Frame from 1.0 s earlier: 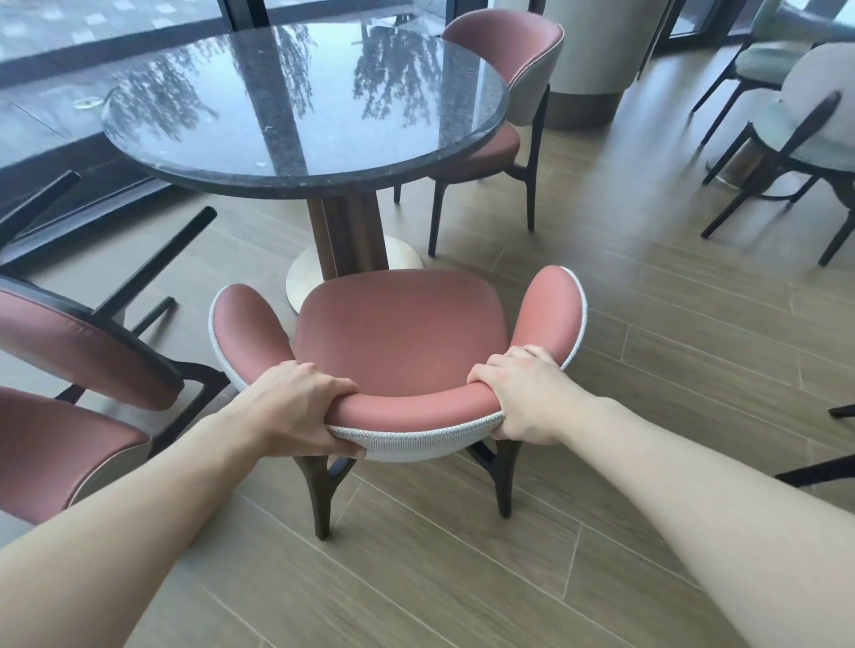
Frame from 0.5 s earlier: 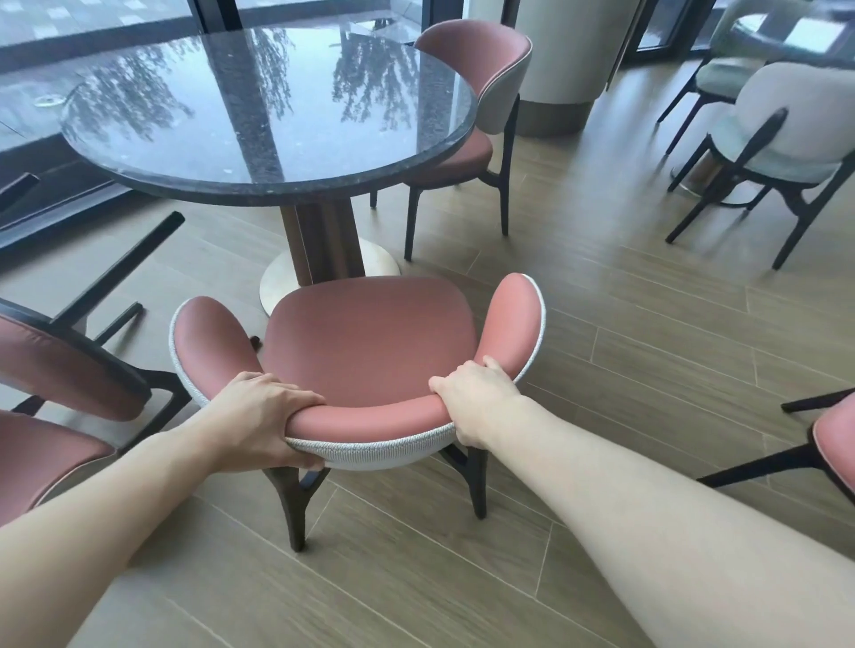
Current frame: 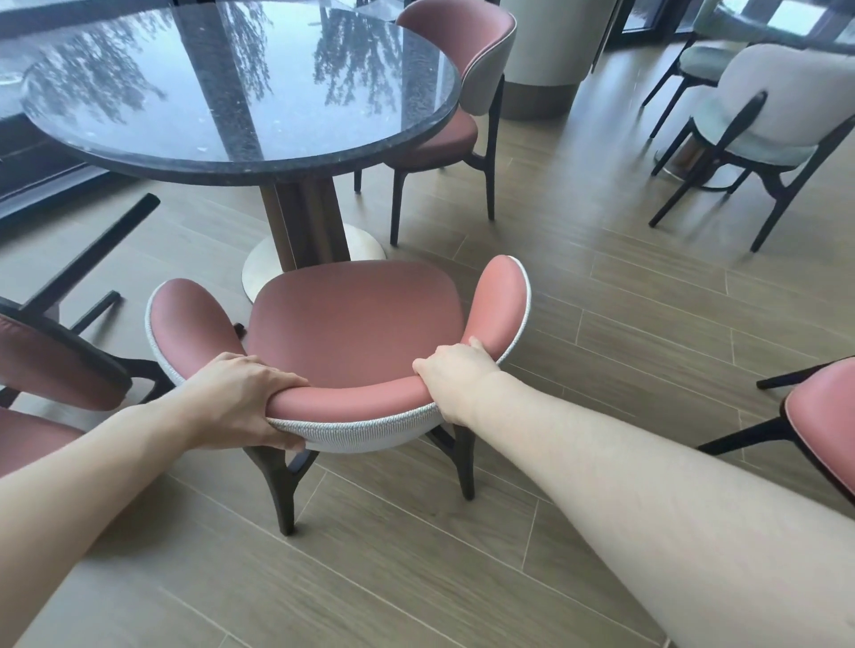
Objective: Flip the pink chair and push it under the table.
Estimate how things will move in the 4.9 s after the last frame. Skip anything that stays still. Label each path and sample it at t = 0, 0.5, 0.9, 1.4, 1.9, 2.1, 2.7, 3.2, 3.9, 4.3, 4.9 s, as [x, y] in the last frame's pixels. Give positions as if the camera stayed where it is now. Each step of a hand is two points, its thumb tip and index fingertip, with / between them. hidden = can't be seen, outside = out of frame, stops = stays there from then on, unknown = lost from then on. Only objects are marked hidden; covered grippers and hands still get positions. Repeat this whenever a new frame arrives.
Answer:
pink chair with grey back: [350, 366] [366, 368] [389, 356] stops
left hand: [306, 444]/[318, 398] [314, 421]/[319, 393] outside/[55, 166] unknown
right hand: [452, 387]/[431, 373] [447, 417]/[429, 383] [157, 243]/[166, 203] unknown

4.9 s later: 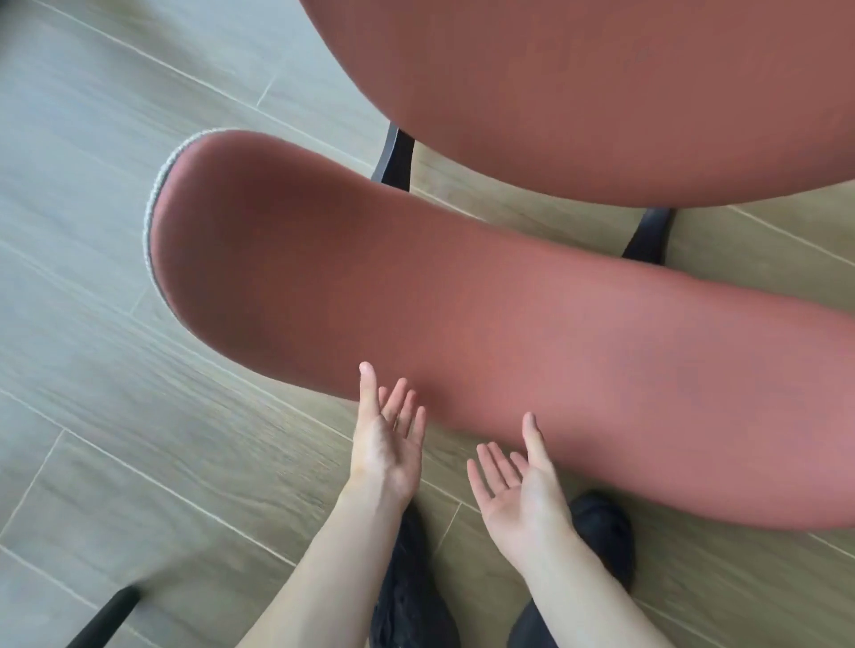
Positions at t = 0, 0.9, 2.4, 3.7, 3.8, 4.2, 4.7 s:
pink chair with grey back: [534, 254] [626, 234] hidden hidden hidden hidden hidden
left hand: [373, 363]/[388, 384] [430, 414]/[403, 429] unknown
right hand: [518, 412]/[504, 434] [698, 463]/[665, 507] unknown

